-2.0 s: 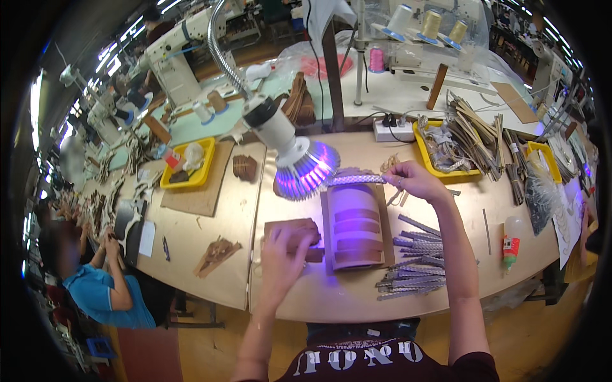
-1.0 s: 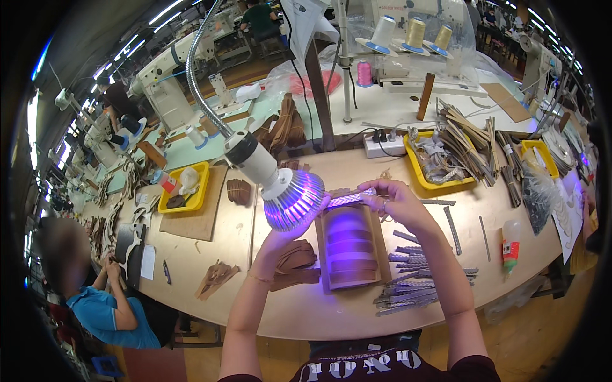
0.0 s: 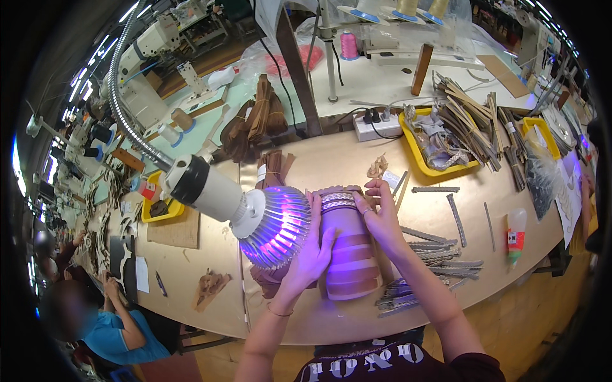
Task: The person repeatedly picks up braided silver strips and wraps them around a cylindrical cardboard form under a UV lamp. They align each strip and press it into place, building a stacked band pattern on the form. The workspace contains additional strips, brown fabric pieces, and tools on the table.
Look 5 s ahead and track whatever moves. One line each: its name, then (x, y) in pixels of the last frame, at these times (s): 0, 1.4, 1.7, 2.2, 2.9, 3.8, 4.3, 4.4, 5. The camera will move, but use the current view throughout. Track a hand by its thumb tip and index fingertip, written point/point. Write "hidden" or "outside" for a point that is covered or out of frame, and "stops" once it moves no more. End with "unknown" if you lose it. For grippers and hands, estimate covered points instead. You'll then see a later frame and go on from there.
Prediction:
braided silver strip: hidden hidden hidden (411, 231) (413, 221) (360, 235) hidden hidden hidden
right hand: (355, 197)/(367, 183) (356, 192)/(356, 190) (396, 188)/(393, 185) (412, 230)/(412, 225) (419, 229)/(422, 225) (376, 247)/(356, 234) (350, 241)/(349, 209) (355, 229)/(360, 194) (381, 233)/(412, 191)

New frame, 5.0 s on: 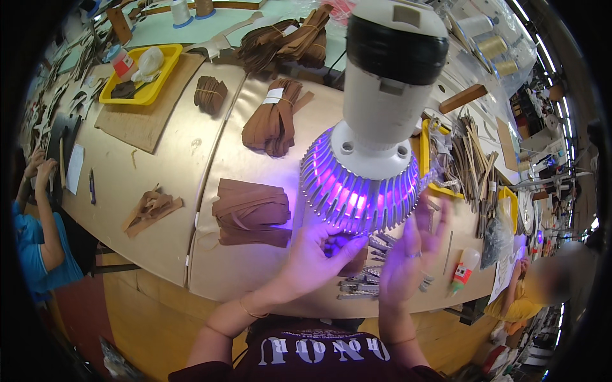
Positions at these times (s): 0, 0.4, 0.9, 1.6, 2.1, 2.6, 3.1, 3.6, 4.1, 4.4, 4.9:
left hand: (365, 237)/(367, 222) (339, 232)/(341, 217) (325, 233)/(327, 213) (334, 241)/(336, 220) (333, 244)/(339, 220) (334, 242)/(337, 218) (320, 231)/(329, 211) (311, 235)/(316, 220) (328, 244)/(333, 205) (341, 250)/(343, 205) (342, 250)/(342, 205)
right hand: (408, 222)/(440, 196) (383, 228)/(386, 214) (383, 223)/(384, 211) (352, 209)/(369, 183) (355, 209)/(376, 178) (351, 207)/(376, 180) (374, 205)/(384, 193) (369, 211)/(376, 220) (352, 208)/(360, 215) (360, 207)/(365, 214) (364, 212)/(360, 221)

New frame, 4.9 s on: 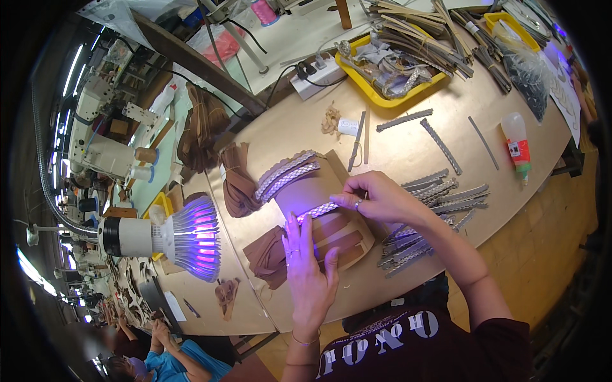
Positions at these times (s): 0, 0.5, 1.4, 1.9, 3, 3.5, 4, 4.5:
braided silver strip: (318, 211) (317, 214) (298, 187) (298, 187) (317, 230) (307, 209) stops
cylindrical cardboard form: (315, 212) (315, 212) (315, 212) (324, 217) (330, 245) stops
left hand: (338, 246)/(304, 214) (340, 247)/(305, 217) (300, 241)/(277, 218) (276, 230)/(291, 208) (283, 237)/(271, 224) (274, 210)/(268, 200) (257, 232)/(252, 218) (329, 274)/(319, 264)
right hand: (334, 200)/(348, 204) (335, 206)/(345, 210) (329, 160)/(333, 172) (331, 136)/(308, 153) (350, 216)/(355, 220) (339, 187)/(349, 193) (413, 229)/(416, 216) (434, 192)/(436, 180)

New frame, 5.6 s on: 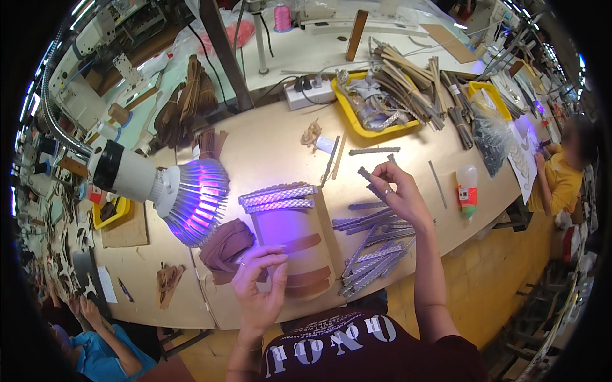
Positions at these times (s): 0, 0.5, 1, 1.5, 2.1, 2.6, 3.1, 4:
braided silver strip: (378, 183) (357, 192) (281, 241) (292, 250) (286, 247) (282, 249) (283, 248) (297, 246)
left hand: (284, 264)/(282, 257) (319, 243)/(317, 224) (279, 241)/(281, 225) (286, 257)/(277, 243) (292, 263)/(286, 254) (293, 265)/(285, 253) (292, 266)/(281, 251) (284, 268)/(277, 255)
right hand: (372, 180)/(373, 179) (355, 192)/(351, 191) (306, 246)/(296, 236) (295, 246)/(299, 229) (302, 241)/(306, 221) (297, 241)/(302, 221) (300, 241)/(304, 221) (309, 240)/(327, 237)

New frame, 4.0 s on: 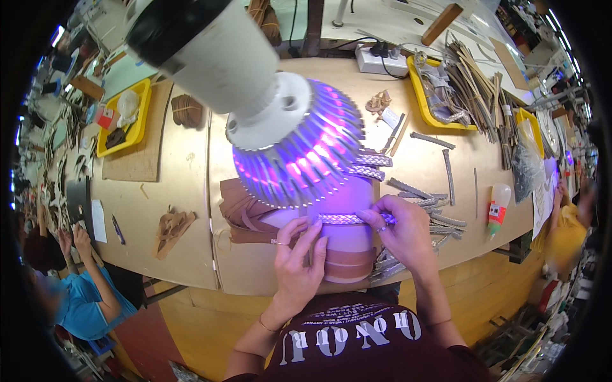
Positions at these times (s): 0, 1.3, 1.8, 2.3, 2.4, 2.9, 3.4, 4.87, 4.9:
braided silver strip: (352, 220) (347, 216) (349, 217) (346, 182) stops
brown fabric strip: (347, 258) (347, 258) (347, 258) (347, 258) (342, 253) (339, 227) (331, 223) (357, 232) (357, 232)
left hand: (323, 239)/(320, 223) (361, 263)/(346, 223) (361, 265)/(350, 219) (310, 234)/(305, 211) (313, 248)/(308, 227) (318, 236)/(314, 226) (304, 217)/(301, 212) (331, 239)/(326, 217) (341, 238)/(334, 212)
right hand: (360, 214)/(376, 215) (364, 213)/(366, 220) (362, 204)/(365, 216) (371, 218)/(378, 220) (361, 248)/(373, 241) (361, 236)/(374, 225) (355, 225)/(360, 216) (416, 195)/(419, 183) (410, 198)/(410, 184)

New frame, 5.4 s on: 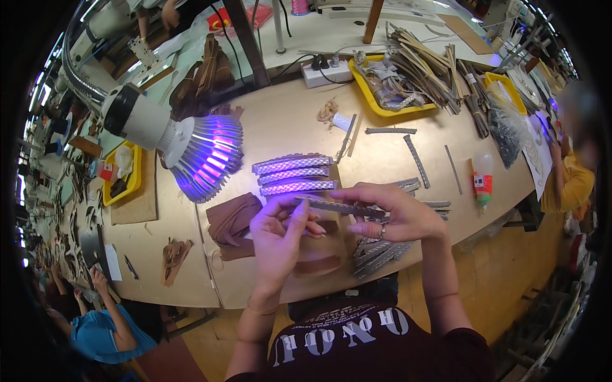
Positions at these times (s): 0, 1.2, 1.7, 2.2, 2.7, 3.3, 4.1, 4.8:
braided silver strip: (344, 208) (379, 177) (379, 177) (379, 177) (379, 177) (390, 178) (282, 217) (291, 210)
braided silver strip: hidden (303, 217) (310, 221) (446, 159) (423, 151) stops
left hand: (304, 205)/(304, 197) (267, 213)/(273, 215) (283, 219)/(288, 221) (338, 247)/(339, 239) (352, 267)/(355, 262) (358, 270)/(360, 264) (265, 224)/(258, 210) (269, 227)/(264, 208)
right hand: (352, 230)/(333, 196) (339, 224)/(332, 221) (346, 224)/(337, 210) (459, 176)/(458, 171) (408, 191)/(412, 175) (396, 206)/(386, 185) (340, 237)/(316, 224) (335, 216)/(326, 207)

